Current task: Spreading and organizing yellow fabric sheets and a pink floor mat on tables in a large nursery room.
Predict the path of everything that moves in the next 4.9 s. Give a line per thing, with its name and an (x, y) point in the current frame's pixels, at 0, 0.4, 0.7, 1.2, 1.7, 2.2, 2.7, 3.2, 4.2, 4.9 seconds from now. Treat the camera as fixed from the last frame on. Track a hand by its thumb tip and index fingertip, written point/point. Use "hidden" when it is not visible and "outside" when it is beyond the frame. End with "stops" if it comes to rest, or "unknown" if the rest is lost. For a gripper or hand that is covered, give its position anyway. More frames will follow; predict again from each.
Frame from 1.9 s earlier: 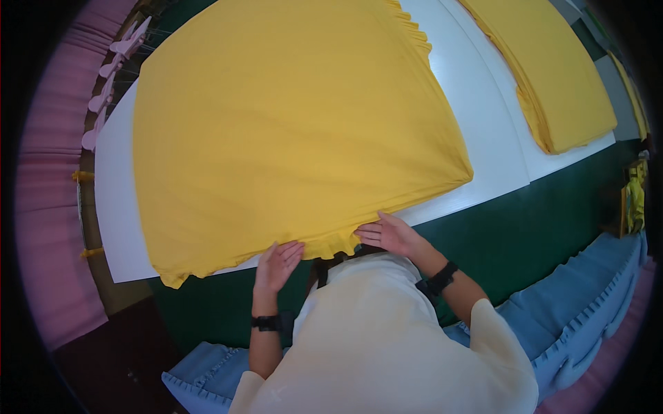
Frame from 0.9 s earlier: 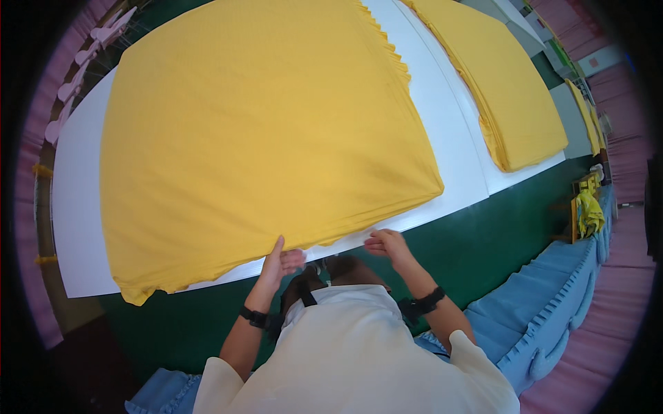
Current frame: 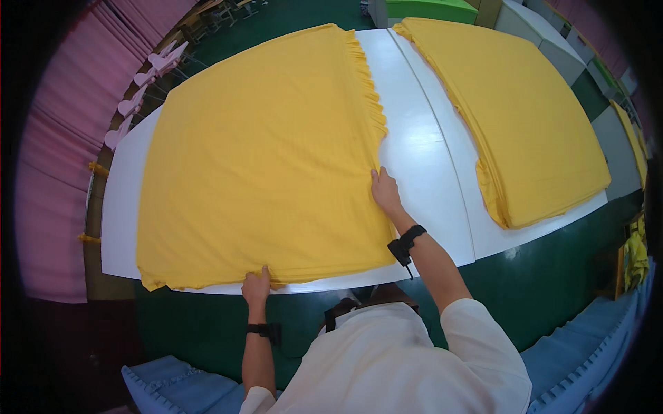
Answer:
yellow mat with ruffled cover: (267, 150) (298, 161) (302, 162) (286, 180) (271, 188) (250, 183) (241, 197) (238, 209) (233, 206) (244, 197)
left hand: (265, 267)/(254, 275) (260, 277)/(248, 283) (223, 277)/(209, 276) (322, 322)/(325, 322) (294, 301)/(298, 296) (244, 297)/(246, 298) (242, 305)/(243, 307) (237, 312)/(237, 305) (246, 302)/(249, 298) (228, 278)/(236, 286)
right hand: (375, 171)/(382, 173) (398, 226)/(397, 227) (358, 296)/(356, 300) (378, 192)/(375, 196) (338, 239)/(333, 233) (358, 212)/(350, 220) (336, 210)/(333, 206) (337, 201)/(328, 204) (337, 205)/(334, 202) (337, 223)/(334, 222)

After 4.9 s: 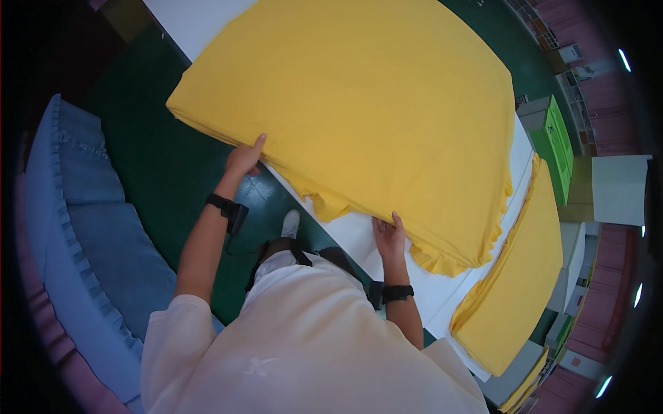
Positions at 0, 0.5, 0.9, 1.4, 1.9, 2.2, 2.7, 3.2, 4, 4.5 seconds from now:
yellow mat with ruffled cover: (363, 106) (375, 108) (383, 99) (398, 113) (421, 112) (423, 122) (411, 151) (410, 158) (438, 171) (417, 156)
left hand: (264, 138)/(257, 151) (307, 173)/(310, 178) (322, 153)/(320, 158) (309, 167)/(302, 179) (338, 154)/(339, 159) (323, 148)/(327, 151) (341, 210)/(342, 218) (329, 223)/(325, 224) (339, 215)/(344, 209) (329, 218)/(320, 212)
right hand: (394, 212)/(389, 206) (453, 248)/(440, 249) (448, 237)/(445, 233) (449, 253)/(441, 253) (452, 241)/(449, 243) (463, 243)/(460, 238) (417, 266)/(417, 260) (438, 264)/(437, 264) (448, 266)/(444, 250) (436, 249)/(450, 245)

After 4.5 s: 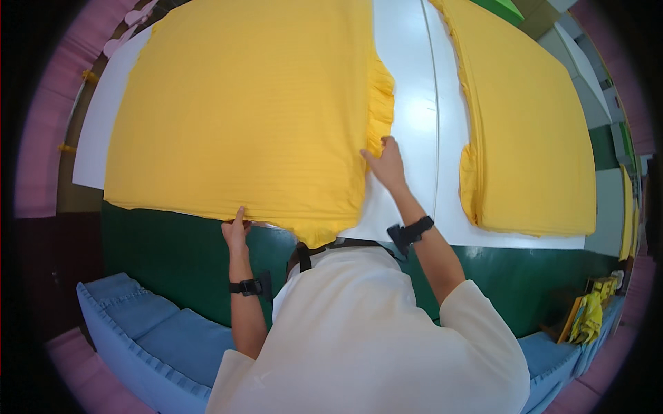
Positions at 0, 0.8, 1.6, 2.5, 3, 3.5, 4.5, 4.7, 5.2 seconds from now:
yellow mat with ruffled cover: (254, 101) (260, 78) (290, 104) (293, 107) (300, 102) (317, 94) (279, 108) (217, 113) (204, 104)
left hand: (245, 206)/(242, 207) (259, 208)/(260, 204) (212, 216)/(215, 219) (239, 214)/(240, 211) (245, 213)/(248, 220) (241, 211)/(245, 218) (207, 218)/(214, 230) (146, 203)/(146, 200) (139, 171)/(137, 169)
right hand: (363, 152)/(381, 135) (370, 116)/(359, 116) (446, 154)/(449, 154) (465, 225)/(466, 232) (480, 215)/(494, 203) (475, 219)/(484, 214) (440, 229)/(461, 223) (396, 227)/(419, 223) (314, 214)/(338, 208)

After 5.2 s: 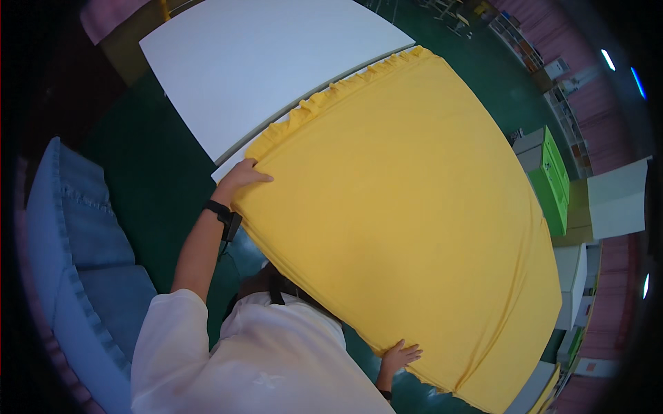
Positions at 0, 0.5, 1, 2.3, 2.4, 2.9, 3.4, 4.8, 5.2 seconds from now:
yellow mat with ruffled cover: (404, 202) (400, 174) (411, 157) (437, 163) (433, 165) (422, 179) (429, 207) (483, 350) (501, 359)
left hand: (269, 175)/(259, 161) (269, 169)/(268, 152) (335, 116)/(341, 126) (319, 112)/(316, 105) (292, 139)/(293, 131) (301, 138)/(305, 134) (279, 154)/(279, 154) (393, 336)/(418, 337) (397, 331)/(415, 329)
right hand: (403, 339)/(419, 343) (391, 342)/(396, 353) (351, 312)/(348, 316) (349, 309)/(354, 309) (350, 305)/(355, 305) (353, 294)/(357, 292) (352, 287)/(349, 285) (422, 384)/(421, 374) (444, 363)/(440, 352)

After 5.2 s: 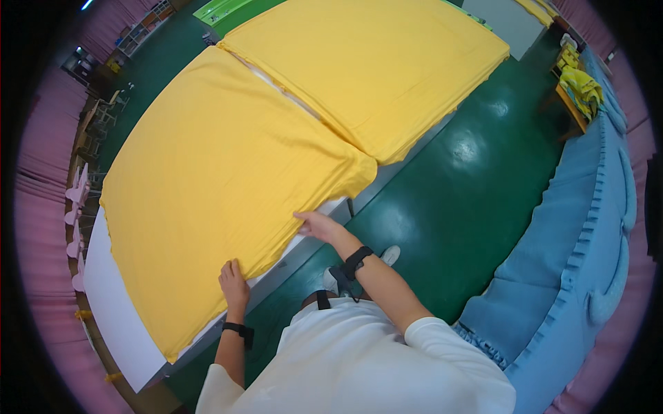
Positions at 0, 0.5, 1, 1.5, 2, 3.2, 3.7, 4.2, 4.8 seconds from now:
yellow mat with ruffled cover: (212, 176) (254, 121) (298, 58) hidden hidden hidden hidden hidden hidden
left hand: (237, 276)/(233, 260) (315, 211)/(298, 189) (426, 118)/(425, 113) (478, 102)/(474, 102) (513, 65)/(511, 66) (482, 32)/(480, 33) (464, 5)/(462, 6) outside outside
right hand: (297, 209)/(290, 209) (333, 165)/(323, 167) (456, 131)/(451, 140) (534, 139)/(531, 142) (547, 142)/(543, 145) (528, 46)/(527, 48) (504, 17)/(503, 19) outside outside

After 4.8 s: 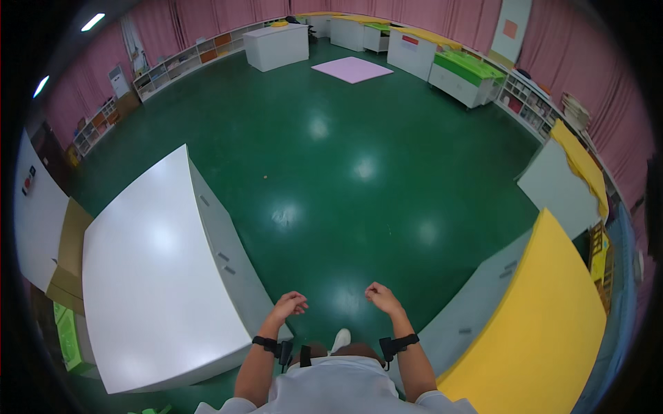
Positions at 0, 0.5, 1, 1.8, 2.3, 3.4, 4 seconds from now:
left hand: (303, 295)/(303, 297) (291, 183)/(292, 185) (314, 127)/(314, 129) (328, 79)/(328, 82) (336, 60)/(337, 62) (330, 49)/(331, 51) (332, 65)/(331, 66)
right hand: (368, 291)/(368, 291) (382, 203)/(382, 207) (381, 145)/(380, 149) (380, 93)/(379, 96) (385, 86)/(385, 88) (368, 62)/(368, 63) (351, 69)/(353, 71)

